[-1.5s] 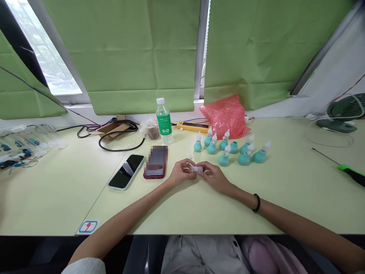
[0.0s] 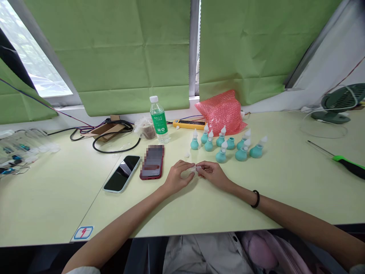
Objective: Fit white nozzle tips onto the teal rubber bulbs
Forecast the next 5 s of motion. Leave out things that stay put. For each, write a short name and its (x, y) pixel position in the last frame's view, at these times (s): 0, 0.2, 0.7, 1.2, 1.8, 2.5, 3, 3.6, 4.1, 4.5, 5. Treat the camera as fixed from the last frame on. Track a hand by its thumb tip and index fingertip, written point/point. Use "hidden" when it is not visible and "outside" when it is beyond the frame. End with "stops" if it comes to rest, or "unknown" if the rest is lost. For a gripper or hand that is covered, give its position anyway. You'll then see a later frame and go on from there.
teal rubber bulb: (230, 143) (230, 143) (230, 143) (230, 143) (230, 143) (230, 144) (223, 151) (211, 163) (207, 172) (207, 175) (208, 175)
left hand: (194, 174)/(197, 166) (194, 175)/(196, 166) (195, 174)/(197, 166) (195, 172)/(195, 162) (196, 174)/(196, 171) (195, 173)/(194, 170) (192, 167)/(195, 169) (189, 164)/(194, 165) (194, 170)/(198, 170) (197, 176)/(199, 172) (200, 178)/(202, 172)
right hand: (198, 169)/(195, 168) (198, 170)/(195, 170) (198, 169)/(195, 169) (198, 170)/(195, 167) (197, 176)/(192, 169) (232, 139)/(234, 133) unknown

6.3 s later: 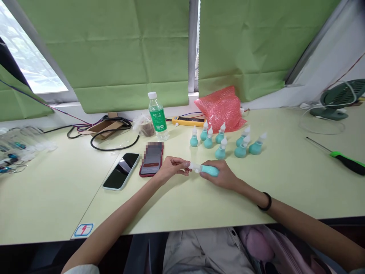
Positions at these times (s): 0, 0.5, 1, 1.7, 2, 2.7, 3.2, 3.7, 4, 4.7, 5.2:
teal rubber bulb: (210, 170) (208, 174) (208, 174) (197, 152) stops
teal rubber bulb: (221, 154) (221, 154) (221, 154) (221, 154) (221, 154) (214, 167) (209, 173) (209, 168) (209, 174) stops
clear plastic connector: (197, 168) (197, 171) (196, 172) (197, 145) stops
white nozzle tip: (191, 166) (191, 168) (191, 169) (198, 139) stops
white nozzle tip: (224, 141) (224, 141) (224, 141) (224, 141) (217, 147) (201, 160) (187, 163) (189, 163) hidden hidden hidden
clear plastic connector: (223, 146) (223, 146) (223, 146) (223, 146) (218, 151) (207, 163) (201, 170) (201, 164) stops
left hand: (189, 164)/(192, 165) (190, 167)/(192, 168) (191, 168)/(193, 169) (172, 164)/(178, 158) (202, 174)/(207, 163) (197, 166)/(196, 165) (191, 158)/(186, 168) (193, 167)/(192, 162) (197, 170)/(200, 167) stops
right hand: (202, 174)/(201, 172) (201, 176)/(201, 174) (199, 176)/(200, 174) (195, 150)/(196, 149) (207, 153)/(210, 139) (211, 167)/(203, 156) (202, 174)/(199, 169) (202, 170)/(199, 162) (201, 172)/(195, 166) (202, 172)/(199, 166) (202, 172)/(199, 166)

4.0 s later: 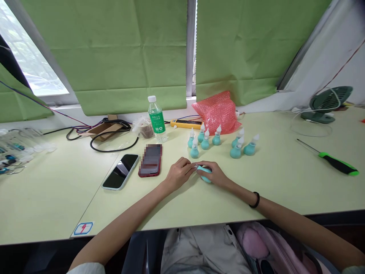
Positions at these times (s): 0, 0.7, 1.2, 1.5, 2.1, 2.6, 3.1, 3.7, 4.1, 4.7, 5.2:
teal rubber bulb: (205, 174) (205, 171) (204, 172) (206, 171) (204, 173) (208, 165) (204, 172) (202, 178) (202, 179) (205, 158) (200, 161)
clear plastic connector: (196, 167) (197, 166) (197, 165) (197, 165) (196, 167) (200, 157) (196, 169) (193, 176) (193, 177) (178, 157) (182, 162)
left hand: (194, 169)/(197, 167) (194, 168)/(195, 167) (193, 170)/(196, 169) (195, 168)/(196, 168) (190, 170)/(191, 175) (188, 175)/(188, 177) (190, 165)/(187, 174) (196, 167)/(188, 179) (195, 167)/(187, 179) (183, 159)/(181, 157) (184, 166)/(184, 156)
right hand: (198, 171)/(193, 165) (199, 172)/(196, 165) (198, 171)/(196, 166) (200, 171)/(198, 164) (199, 173)/(195, 165) (203, 163)/(201, 156) (197, 174)/(197, 173) (194, 184)/(193, 182) (194, 185)/(195, 182) (205, 157)/(203, 155) (201, 160)/(200, 148)

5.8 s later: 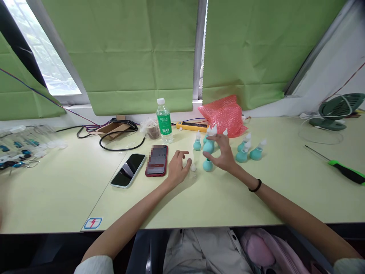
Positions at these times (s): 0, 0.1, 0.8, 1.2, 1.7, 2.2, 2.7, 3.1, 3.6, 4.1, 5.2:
teal rubber bulb: (209, 147) (220, 151) (212, 181) (213, 176) (212, 175) (212, 175) (213, 174) (212, 174) (214, 173) (218, 168) (221, 190)
clear plastic connector: (212, 135) (219, 137) (205, 172) (204, 168) (204, 167) (205, 168) (205, 166) (205, 166) (205, 165) (208, 162) (197, 175)
white nozzle tip: (214, 130) (219, 130) (182, 156) (183, 162) hidden hidden hidden hidden hidden hidden hidden
left hand: (189, 159)/(189, 154) (188, 157)/(190, 155) (182, 148)/(183, 161) (182, 164)/(184, 160) (199, 171)/(198, 166) (202, 170)/(204, 169) (200, 172)/(203, 169) (199, 171)/(201, 170) (201, 168)/(202, 169) (192, 171)/(192, 172) (203, 165)/(194, 178)
right hand: (204, 154)/(206, 140) (209, 155)/(210, 144) (207, 184)/(202, 177) (207, 176)/(205, 168) (205, 175)/(206, 168) (205, 175)/(207, 169) (206, 174)/(208, 168) (207, 174)/(207, 169) (208, 172)/(208, 167) (209, 169)/(212, 161) (211, 191)/(213, 189)

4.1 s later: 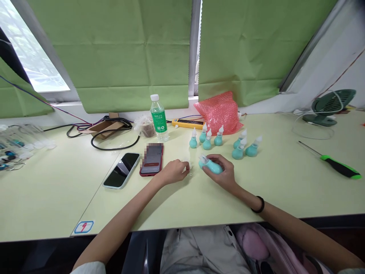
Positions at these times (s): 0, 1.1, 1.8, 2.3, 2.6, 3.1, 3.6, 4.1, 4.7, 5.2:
teal rubber bulb: (214, 167) (217, 189) (217, 159) stops
teal rubber bulb: (237, 154) (237, 154) (237, 154) (237, 154) (237, 153) (206, 179) (204, 181) (207, 176) stops
clear plastic connector: (204, 160) (193, 174) (193, 151) hidden hidden hidden hidden hidden hidden hidden
white nozzle tip: (244, 142) (244, 142) (244, 142) (244, 142) (245, 140) (193, 172) (182, 163) (180, 161) hidden hidden
clear plastic connector: (241, 147) (241, 147) (241, 147) (241, 147) (243, 146) (198, 175) (197, 176) (200, 170) (200, 169) (202, 168)
left hand: (188, 170)/(188, 171) (199, 163)/(189, 178) (194, 155)/(193, 151) (193, 157)/(192, 154) (193, 150)/(191, 145) (195, 167)/(191, 176) (184, 157)/(180, 170) (187, 164)/(184, 163) (199, 173)/(199, 177) (198, 175)/(200, 173)
right hand: (205, 167)/(208, 159) (207, 190)/(209, 188) (217, 159)/(213, 154) (238, 150)/(250, 139) (239, 150)/(243, 148) (202, 181)/(199, 177) (199, 184)/(195, 176) (199, 177)/(199, 171) (198, 177)/(204, 176) (200, 176)/(204, 170)

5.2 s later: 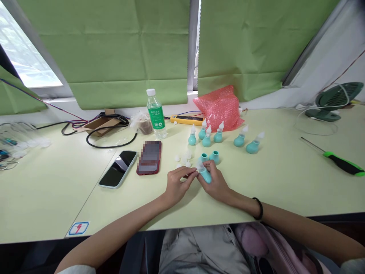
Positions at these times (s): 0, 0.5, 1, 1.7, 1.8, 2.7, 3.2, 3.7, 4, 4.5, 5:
teal rubber bulb: (206, 175) (204, 178) (212, 177) (206, 179) (205, 179) (232, 154) (225, 151) (224, 154) stops
teal rubber bulb with white nozzle: (206, 141) (206, 141) (206, 141) (206, 141) (206, 141) (206, 141) (206, 141) (206, 141) (206, 141) (219, 135) (199, 178)
clear plastic connector: (201, 167) (199, 168) (206, 162) (197, 173) (195, 173) (182, 163) (181, 164) hidden hidden hidden hidden
left hand: (197, 175)/(199, 172) (195, 173)/(197, 174) (184, 169)/(184, 172) (180, 160)/(181, 163) (182, 159)/(182, 162) (186, 163)/(182, 162) (183, 167)/(183, 162) (181, 162)/(183, 161) (182, 163)/(185, 162) (181, 159)/(182, 162) (185, 158)/(180, 173)
right hand: (198, 175)/(203, 169) (198, 178)/(200, 171) (207, 170)/(207, 167) (198, 180)/(196, 176) (197, 181)/(195, 177) (228, 153)/(225, 150) (225, 150)/(222, 145) (222, 155)/(221, 141) (210, 136)/(212, 134) (212, 136)/(209, 132) (192, 180)/(192, 180)

